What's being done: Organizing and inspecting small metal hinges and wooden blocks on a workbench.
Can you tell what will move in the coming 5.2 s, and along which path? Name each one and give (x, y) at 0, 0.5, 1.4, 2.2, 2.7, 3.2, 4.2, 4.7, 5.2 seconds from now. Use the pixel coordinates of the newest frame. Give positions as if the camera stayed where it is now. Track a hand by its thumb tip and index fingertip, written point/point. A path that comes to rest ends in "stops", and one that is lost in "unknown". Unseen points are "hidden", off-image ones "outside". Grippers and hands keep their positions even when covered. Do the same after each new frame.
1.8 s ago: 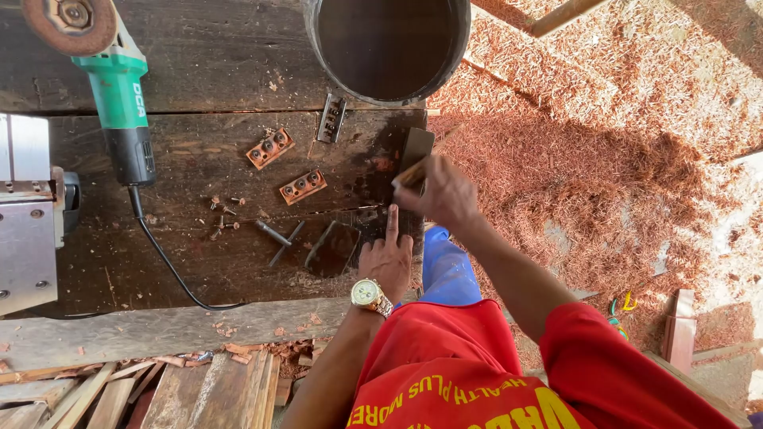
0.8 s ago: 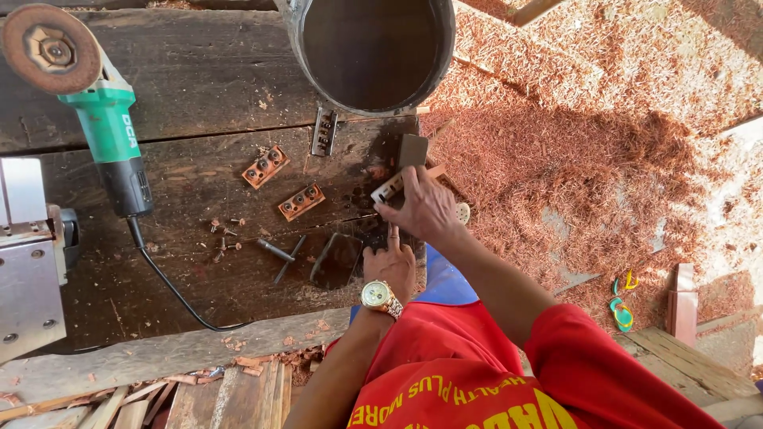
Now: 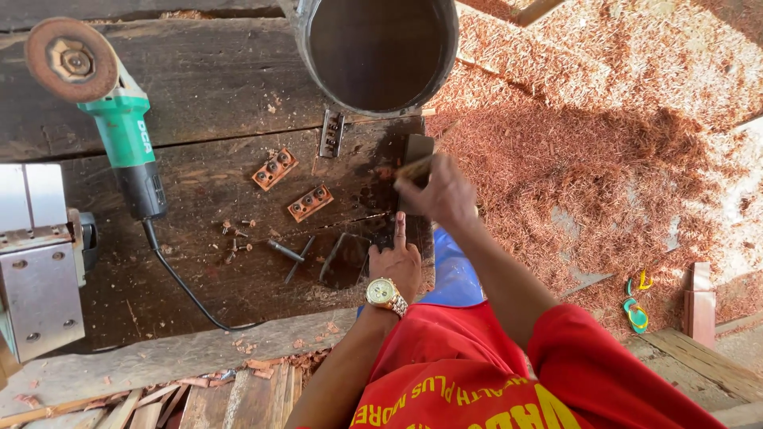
metal planer blade with holes: (415, 169) (417, 148) (396, 186) (431, 152) (399, 173) (416, 170) (514, 249) (516, 259) (499, 271)
left hand: (410, 256)/(403, 259) (408, 257)/(400, 262) (408, 254)/(400, 262) (407, 256)/(401, 259) (404, 255)/(396, 261) (407, 254)/(399, 259) (474, 241)/(473, 222) (527, 263)/(518, 252) (516, 264)/(515, 259)
right hand: (394, 189)/(428, 161) (402, 161)/(439, 143) (381, 204)/(407, 174) (407, 178)/(437, 161) (394, 181)/(420, 163) (398, 196)/(431, 173) (548, 240)/(501, 258) (531, 252)/(480, 266) (522, 264)/(486, 267)

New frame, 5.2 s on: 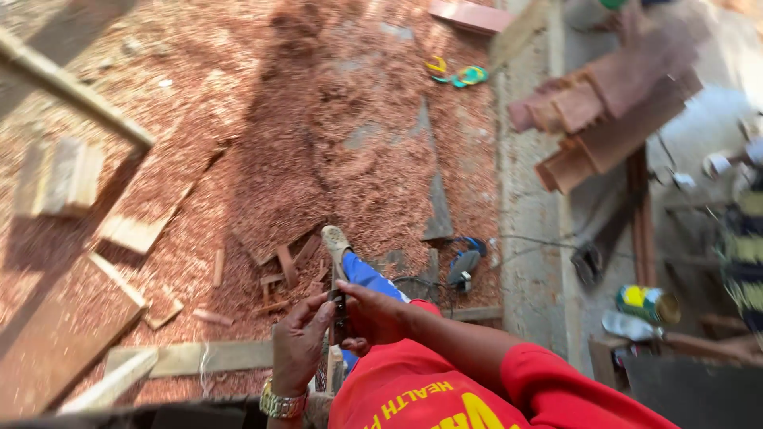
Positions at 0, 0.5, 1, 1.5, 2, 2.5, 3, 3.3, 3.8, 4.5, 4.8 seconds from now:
metal planer blade with holes: (339, 315) (340, 322) (333, 318) (324, 311) (318, 309) (313, 329) (299, 339) (289, 354) (287, 362) (288, 366) (289, 369)
left hand: (329, 306)/(331, 294) (330, 311)/(328, 304) (316, 313)/(317, 303) (305, 309)/(302, 304) (300, 311)/(301, 303) (292, 326)/(294, 318) (281, 346)/(282, 332) (273, 362)/(272, 341) (273, 368)/(270, 351) (270, 369)/(270, 356) (271, 369)/(272, 359)
right hand: (341, 282)/(333, 325) (342, 287)/(336, 341) (334, 285)/(334, 333) (338, 328)/(328, 320) (335, 330)/(336, 320) (335, 351)/(309, 317) (310, 368)/(280, 326) (309, 380)/(276, 328) (308, 387)/(269, 340) (309, 388)/(274, 339) (310, 389)/(270, 346)

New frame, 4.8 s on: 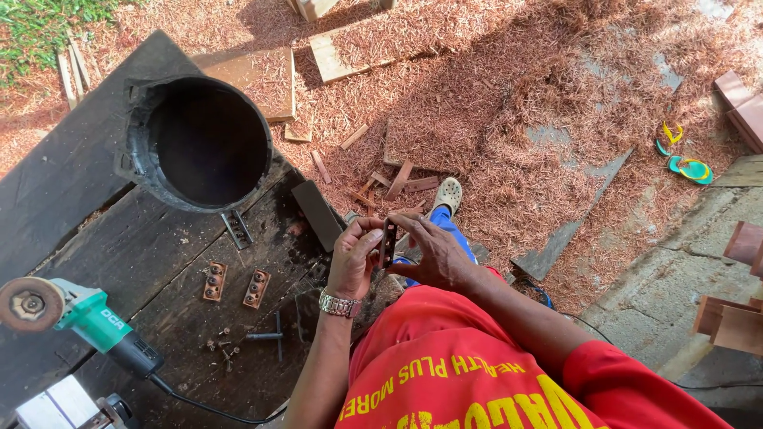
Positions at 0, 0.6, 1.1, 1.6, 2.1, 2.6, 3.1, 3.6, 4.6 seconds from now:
metal planer blade with holes: (389, 243) (400, 237) (397, 237) (397, 237) (401, 233) (412, 228) (415, 226) (413, 222) (412, 216)
long gray sharpening stone: (318, 214) (327, 211) (319, 218) (290, 224) stops
short dark sharpening stone: (308, 316) (308, 316) (308, 316) (308, 316) (320, 325) (333, 252) (328, 213) (336, 216) (336, 216)
left hand: (377, 232)/(381, 225) (362, 217)/(321, 206) (340, 222)/(307, 209) (306, 241)/(277, 234) (355, 326)/(306, 306) (363, 258)/(323, 244) (353, 221)/(317, 212) (245, 182)/(240, 181) (332, 214)/(336, 205)
right hand: (389, 272)/(393, 215) (398, 270)/(404, 210) (397, 269)/(402, 209) (399, 270)/(399, 210) (406, 265)/(402, 208) (412, 262)/(415, 204) (414, 256)/(419, 201) (413, 251)/(420, 199) (411, 247)/(420, 193)

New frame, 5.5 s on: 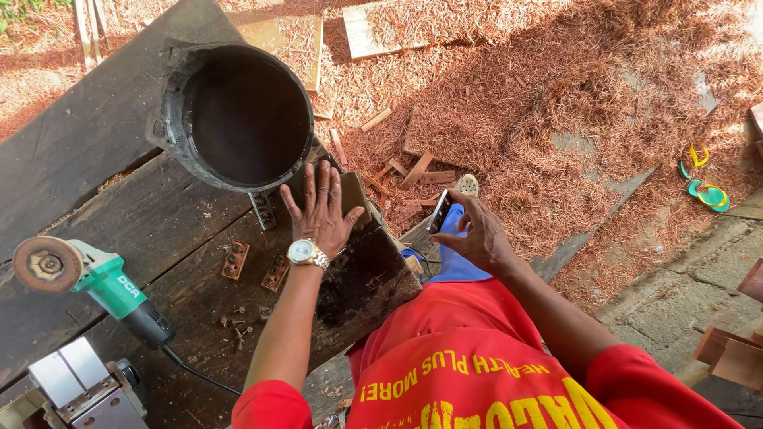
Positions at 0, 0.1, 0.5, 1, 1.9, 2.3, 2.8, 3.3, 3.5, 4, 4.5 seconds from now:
metal planer blade with holes: (439, 212) (437, 214) (434, 213) (433, 212) (391, 207) (370, 201) (364, 202) (366, 207) (366, 206) (366, 209) (368, 201)
left hand: (362, 209)/(333, 169) (374, 217)/(347, 174) (387, 248)/(379, 208) (386, 248)/(375, 206) (369, 229)/(333, 184) (350, 239)/(345, 213) (345, 260)/(350, 232) (342, 258)/(348, 232) stops
right hand: (434, 242)/(451, 191) (432, 242)/(448, 192) (429, 242)/(446, 191) (428, 242)/(443, 189) (395, 235)/(391, 181) (380, 226)/(362, 180) (376, 226)/(357, 181) (379, 227)/(359, 185) (378, 227)/(359, 186) stops

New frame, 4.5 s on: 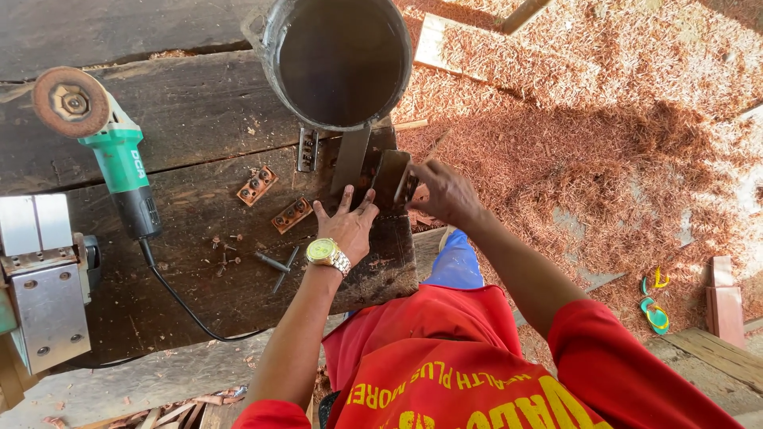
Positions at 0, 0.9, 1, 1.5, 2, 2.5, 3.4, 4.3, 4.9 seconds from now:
metal planer blade with holes: (407, 185) (399, 198) (409, 176) (399, 195) (406, 171) (406, 181) (414, 169) (418, 162) (414, 161)
right hand: (405, 215)/(409, 171) (400, 223)/(402, 175) (405, 207)/(412, 165) (398, 217)/(401, 172) (404, 198)/(417, 159) (403, 210)/(412, 171) (407, 201)/(419, 164) (413, 187)/(430, 156) (409, 184)/(430, 157)

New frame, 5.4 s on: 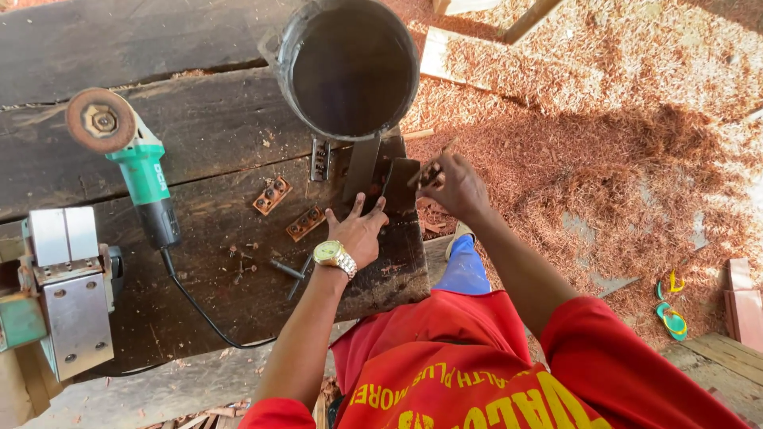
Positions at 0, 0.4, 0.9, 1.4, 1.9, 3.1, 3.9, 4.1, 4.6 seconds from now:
metal planer blade with holes: (424, 173) (415, 179) (411, 196) (404, 206) (414, 180) (414, 180) (409, 199) (401, 204) (409, 182)
right hand: (418, 201)/(431, 172) (412, 201)/(427, 168) (408, 224)/(411, 187) (406, 226)/(410, 179) (408, 206)/(418, 167) (409, 206)/(419, 172) (406, 226)/(409, 188) (403, 221)/(408, 180) (408, 203)/(420, 168)

